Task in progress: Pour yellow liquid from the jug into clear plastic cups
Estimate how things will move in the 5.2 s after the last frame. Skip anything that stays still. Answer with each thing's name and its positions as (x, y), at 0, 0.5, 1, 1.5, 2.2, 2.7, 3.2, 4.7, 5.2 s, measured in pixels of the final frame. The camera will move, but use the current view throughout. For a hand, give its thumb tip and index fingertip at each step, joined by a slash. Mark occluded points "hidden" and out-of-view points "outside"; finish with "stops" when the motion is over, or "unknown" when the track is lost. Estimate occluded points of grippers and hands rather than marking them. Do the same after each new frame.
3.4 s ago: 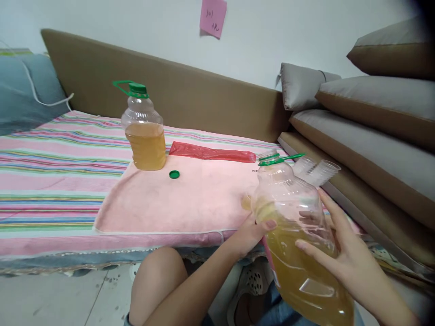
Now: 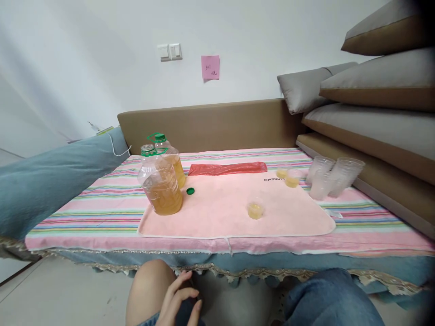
clear plastic cup of yellow liquid: (256, 210) (256, 210) (256, 204) (279, 190) (301, 179) (301, 181) stops

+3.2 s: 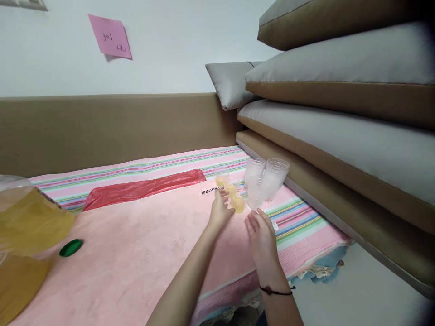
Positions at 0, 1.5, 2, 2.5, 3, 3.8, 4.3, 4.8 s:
left hand: (233, 207)/(226, 193) (224, 187)/(227, 187) (225, 200)/(224, 197) (230, 204)/(227, 200) (265, 190)/(253, 171) (270, 192)/(256, 166) (271, 195)/(260, 164) (279, 179)/(258, 145)
right hand: (253, 212)/(257, 209) (250, 211)/(253, 208) (250, 209)/(249, 205) (248, 209)/(249, 205) (261, 209)/(264, 207) (260, 206)/(266, 202) (253, 207)/(271, 192) (257, 208)/(276, 195)

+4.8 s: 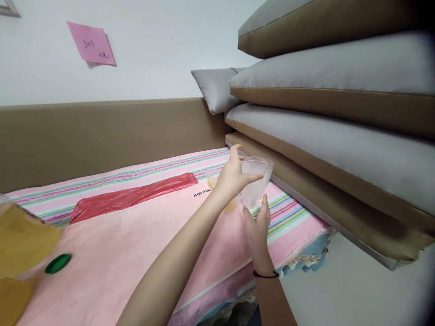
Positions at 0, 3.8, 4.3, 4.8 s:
stack of clear plastic cups: (251, 181) (240, 210) (240, 210) hidden
empty clear plastic cup: (255, 205) (146, 291) stops

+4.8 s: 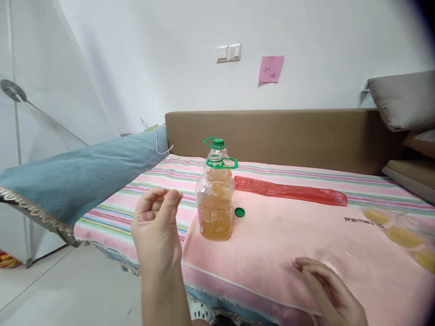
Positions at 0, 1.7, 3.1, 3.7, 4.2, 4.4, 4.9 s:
left hand: (178, 189)/(163, 192) (186, 212)/(181, 205) (232, 220)/(226, 212) (194, 201)/(198, 208) (185, 202)/(187, 214) (197, 205)/(196, 211) (233, 228)/(216, 212)
right hand: (303, 275)/(302, 275) (216, 217)/(235, 188) (240, 223)/(233, 228) (238, 227)/(234, 223) (233, 256)/(238, 262) (234, 252)/(225, 249) (235, 228)/(229, 228)

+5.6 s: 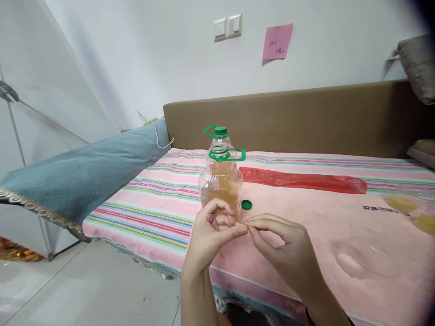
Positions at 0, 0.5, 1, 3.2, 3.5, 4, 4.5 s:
left hand: (250, 231)/(229, 216) (220, 203)/(206, 198) (188, 189)/(190, 189) unknown
right hand: (252, 227)/(245, 233) (254, 225)/(246, 226) (247, 208)/(244, 203) unknown

